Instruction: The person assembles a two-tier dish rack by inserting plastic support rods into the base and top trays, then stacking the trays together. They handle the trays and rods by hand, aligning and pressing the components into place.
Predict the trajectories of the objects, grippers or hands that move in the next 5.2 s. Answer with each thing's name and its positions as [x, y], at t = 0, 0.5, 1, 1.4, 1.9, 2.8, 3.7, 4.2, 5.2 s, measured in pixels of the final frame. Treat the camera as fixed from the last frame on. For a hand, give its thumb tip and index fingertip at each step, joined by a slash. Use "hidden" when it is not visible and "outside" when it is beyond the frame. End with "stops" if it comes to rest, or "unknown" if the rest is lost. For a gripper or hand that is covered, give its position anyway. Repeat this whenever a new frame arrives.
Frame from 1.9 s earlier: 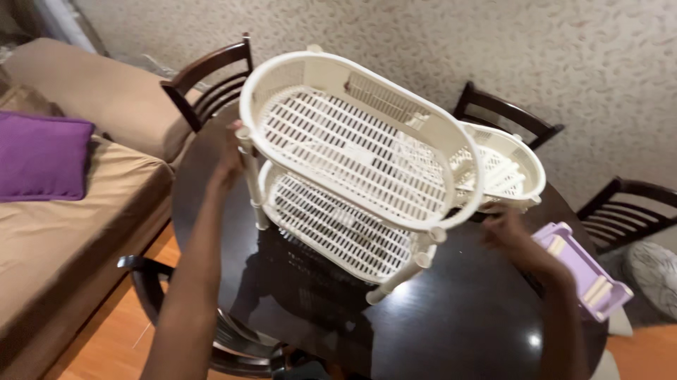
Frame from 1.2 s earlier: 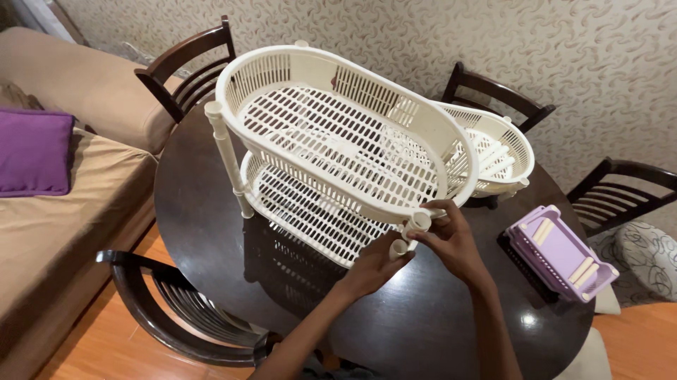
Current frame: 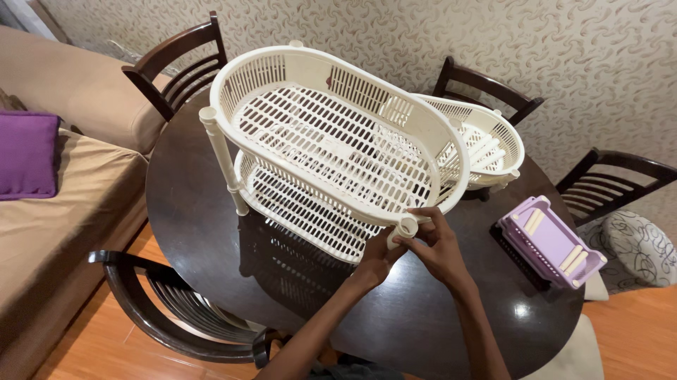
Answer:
large cream two-tier plastic basket rack: [332, 158] [331, 158] [339, 159] [347, 165] [347, 163] [340, 163] [285, 169] [295, 165] [294, 150]
left hand: [407, 243]/[406, 230] [396, 227]/[408, 232] [409, 227]/[418, 222] [348, 243]/[362, 248] [210, 130]/[234, 137] [207, 132]/[226, 139] [244, 164]/[250, 173] [390, 240]/[375, 236] [293, 235]/[266, 229]
right hand: [401, 238]/[410, 211] [420, 233]/[417, 227] [431, 231]/[423, 227] [444, 226]/[469, 232] [321, 202]/[341, 195] [434, 234]/[415, 233] [237, 315]/[238, 281] [395, 227]/[394, 208] [311, 237]/[309, 231]

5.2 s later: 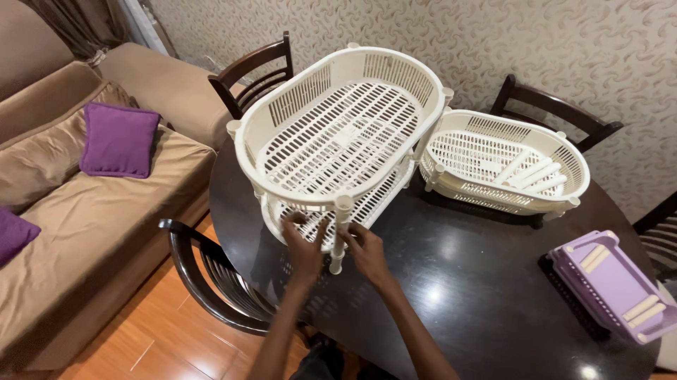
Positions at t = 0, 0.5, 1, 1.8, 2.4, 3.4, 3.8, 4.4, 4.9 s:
large cream two-tier plastic basket rack: [338, 148] [332, 144] [327, 143] [336, 139] [335, 138] [327, 151] [317, 142] [316, 153] [312, 149]
left hand: [326, 224]/[303, 217] [340, 220]/[340, 211] [345, 219]/[344, 215] [317, 221]/[351, 213] [333, 207]/[354, 211] [271, 219]/[294, 227] [215, 167]/[253, 195] [182, 166]/[187, 176] [381, 193]/[374, 178]
right hand: [344, 231]/[344, 227] [336, 218]/[341, 197] [332, 211]/[332, 199] [354, 206]/[339, 209] [353, 208]/[338, 212] [431, 200]/[409, 209] [421, 172]/[439, 159] [411, 204]/[417, 200] [427, 200]/[405, 200]

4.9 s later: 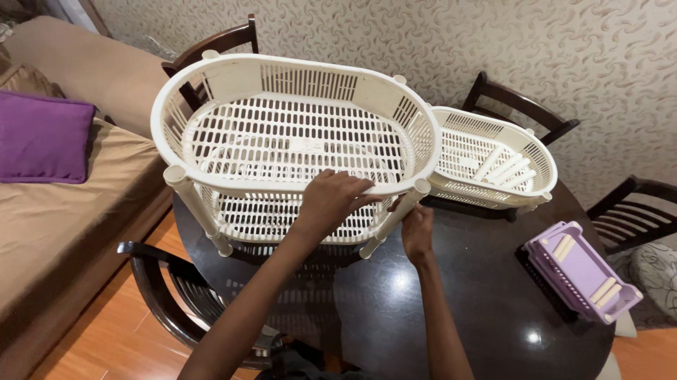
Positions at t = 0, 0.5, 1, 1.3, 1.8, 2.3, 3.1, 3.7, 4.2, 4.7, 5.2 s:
large cream two-tier plastic basket rack: [299, 155] [304, 156] [302, 155] [306, 154] [304, 155] [305, 154] [290, 157] [284, 160] [293, 153] [274, 159] [284, 161]
left hand: [381, 202]/[370, 186] [382, 199]/[369, 189] [383, 197]/[366, 189] [384, 198]/[367, 190] [383, 200]/[368, 191] [328, 179]/[307, 185] [274, 243]/[307, 251] [276, 251]/[296, 253] [287, 241]/[305, 246] [206, 248]/[238, 240] [222, 263]/[212, 265]
right hand: [419, 203]/[396, 203] [443, 183]/[403, 194] [438, 185]/[403, 195] [430, 183]/[406, 190] [428, 185]/[406, 191] [379, 227]/[361, 216] [435, 152]/[422, 161] [409, 154]/[379, 155] [428, 151]/[392, 148] [397, 177]/[377, 169] [404, 196]/[382, 187]

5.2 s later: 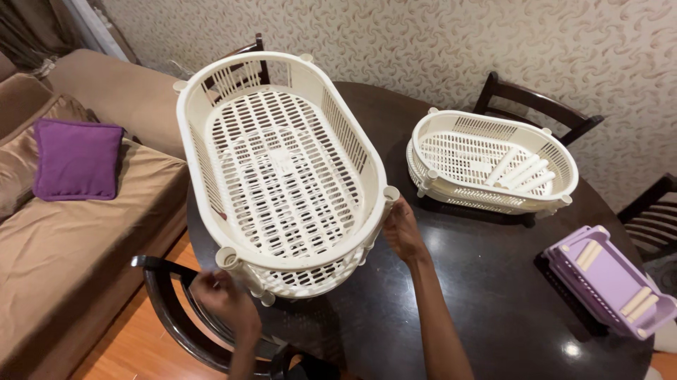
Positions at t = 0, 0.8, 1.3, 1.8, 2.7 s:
large cream two-tier plastic basket rack: [281, 175] [277, 176] [272, 175] [276, 174] [300, 174]
left hand: [223, 277]/[216, 279] [384, 205]/[381, 193] [385, 208]/[380, 196] [385, 206]/[391, 198] [488, 235]/[443, 209]
right hand: [402, 206]/[381, 197] [381, 173]/[374, 191] [382, 176]/[370, 187] [396, 179]/[375, 198] [499, 194]/[499, 193]

